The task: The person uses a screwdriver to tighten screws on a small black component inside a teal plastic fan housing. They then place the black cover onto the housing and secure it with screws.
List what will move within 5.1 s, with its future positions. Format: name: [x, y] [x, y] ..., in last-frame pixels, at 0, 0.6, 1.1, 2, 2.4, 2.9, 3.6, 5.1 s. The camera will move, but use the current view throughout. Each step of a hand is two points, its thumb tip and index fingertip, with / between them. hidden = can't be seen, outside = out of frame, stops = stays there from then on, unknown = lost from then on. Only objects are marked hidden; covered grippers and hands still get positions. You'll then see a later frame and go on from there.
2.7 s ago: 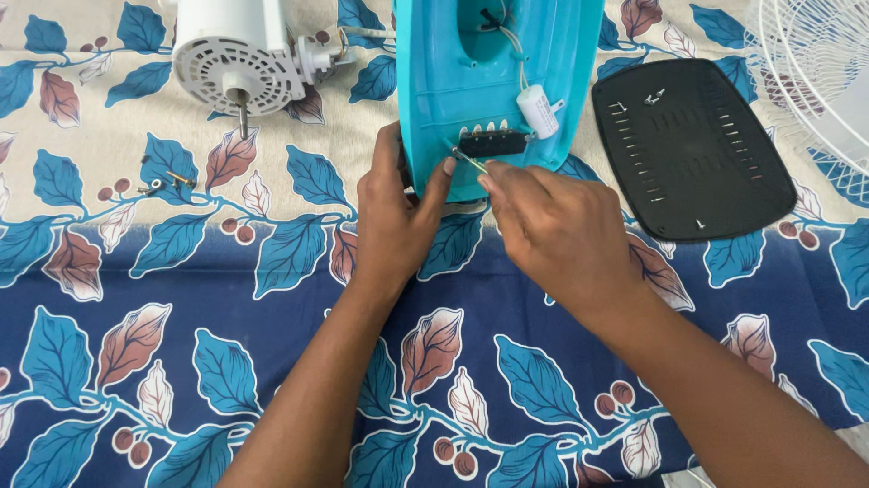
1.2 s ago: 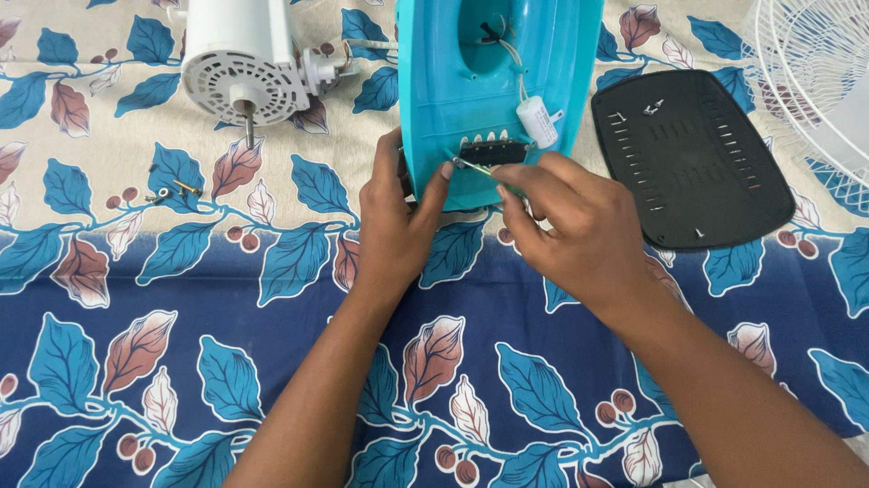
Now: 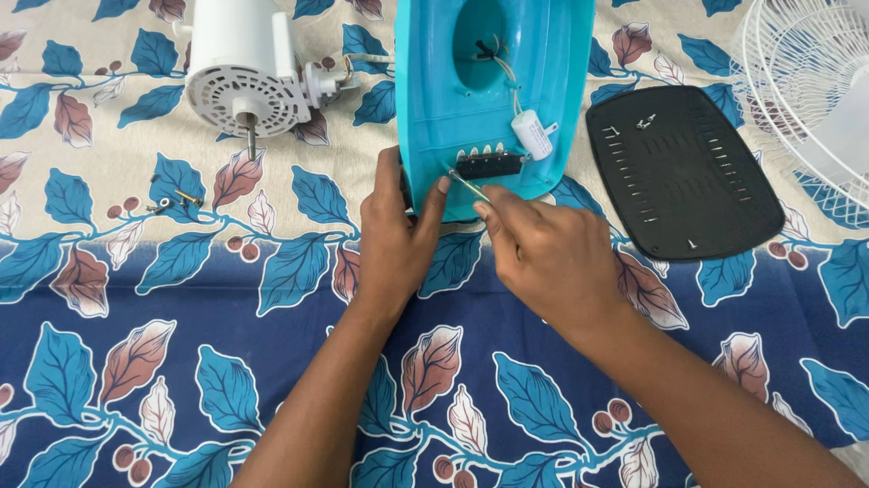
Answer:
teal plastic fan housing: [490, 87] [490, 87] [488, 91] [489, 92] [484, 92] [478, 99] [492, 94] [481, 86]
green-handled screwdriver: [492, 203] [499, 203] [501, 203] [502, 199] [513, 179] [736, 192] [702, 229] [576, 169]
small silver screw: [693, 244] [693, 244] [693, 244] [693, 244] [693, 244] [693, 244] hidden [536, 163]
left hand: [446, 178]/[419, 161] [445, 178]/[420, 163] [445, 182]/[422, 162] [446, 182]/[420, 155] [442, 185]/[412, 150] [440, 189]/[398, 137] [526, 189]/[536, 146] [527, 184]/[528, 155]
right hand: [483, 211]/[489, 194] [485, 204]/[484, 193] [490, 203]/[480, 196] [496, 197]/[483, 198] [515, 180]/[502, 194] [701, 215]/[719, 202] [696, 246]/[702, 231] [557, 168]/[563, 160]

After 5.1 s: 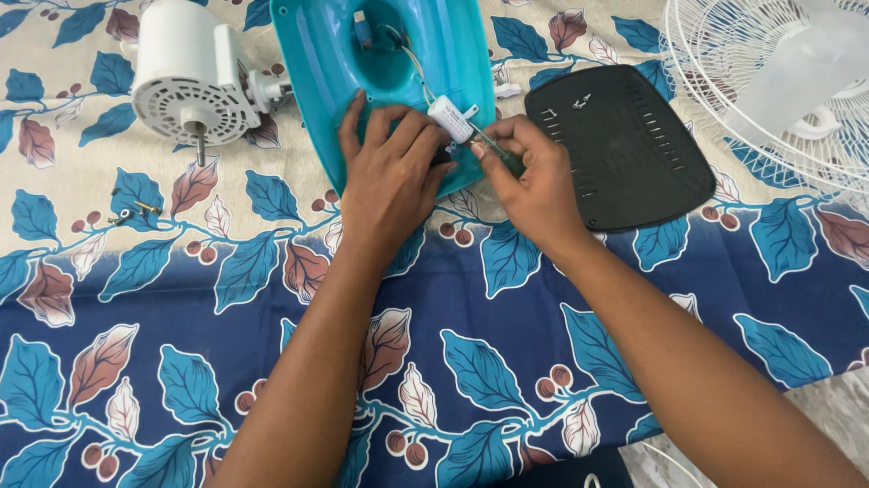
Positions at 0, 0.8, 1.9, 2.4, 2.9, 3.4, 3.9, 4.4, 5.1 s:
green-handled screwdriver: [497, 149] [492, 150] [486, 157] [488, 157] [485, 155] [490, 153] [500, 136] [499, 139] [501, 131]
left hand: [450, 168]/[445, 139] [453, 154]/[443, 129] [446, 153]/[443, 141] [447, 152]/[441, 139] [443, 147]/[436, 142] [444, 149]/[435, 142] [421, 143]/[403, 101] [344, 122]/[295, 98] [363, 124]/[351, 93]
right hand: [478, 150]/[484, 142] [471, 154]/[475, 146] [468, 160]/[470, 155] [465, 163]/[467, 157] [464, 163]/[468, 157] [462, 162]/[464, 155] [472, 159]/[475, 149] [470, 151]/[474, 140] [465, 145]/[471, 134]

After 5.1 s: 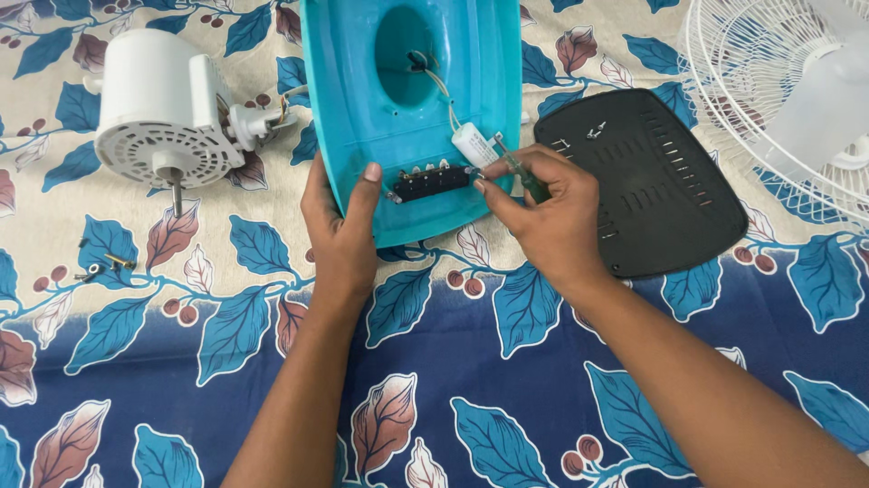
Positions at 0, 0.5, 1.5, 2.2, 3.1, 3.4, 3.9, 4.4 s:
green-handled screwdriver: [521, 171] [513, 173] [498, 191] [506, 184] [493, 188] [492, 187] [499, 186] [500, 186]
left hand: [372, 167]/[357, 132] [378, 175]/[359, 132] [380, 178]/[363, 136] [382, 179]/[362, 136] [389, 176]/[365, 135] stops

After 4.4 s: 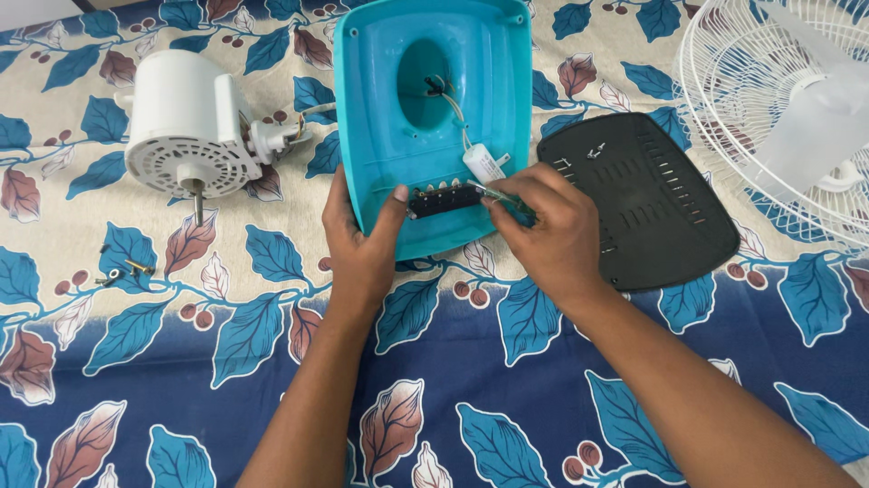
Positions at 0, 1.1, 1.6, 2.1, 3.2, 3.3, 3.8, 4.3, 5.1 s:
teal plastic fan housing: [433, 125] [431, 126] [420, 124] [413, 120] [417, 120] [418, 120] [418, 121] [418, 123] [413, 126]
green-handled screwdriver: [508, 199] [499, 202] [533, 186] [531, 202] [501, 235] [481, 235] [476, 234] [486, 230] [549, 194]
small silver screw: hidden hidden [474, 184] [473, 181] [443, 223] [443, 223] hidden hidden [489, 207]
left hand: [402, 187]/[382, 152] [399, 189]/[379, 153] [393, 185]/[375, 157] [391, 184]/[371, 159] [391, 181]/[371, 155] [393, 182]/[370, 154] [392, 184]/[369, 155] [390, 181]/[370, 156] [481, 225]/[482, 205]
right hand: [487, 200]/[491, 184] [486, 207]/[488, 191] [521, 193]/[523, 179] [523, 213]/[524, 193] [482, 242]/[472, 220] [463, 249]/[452, 219] [453, 254]/[454, 224] [477, 238]/[472, 229] [489, 216]/[495, 207]

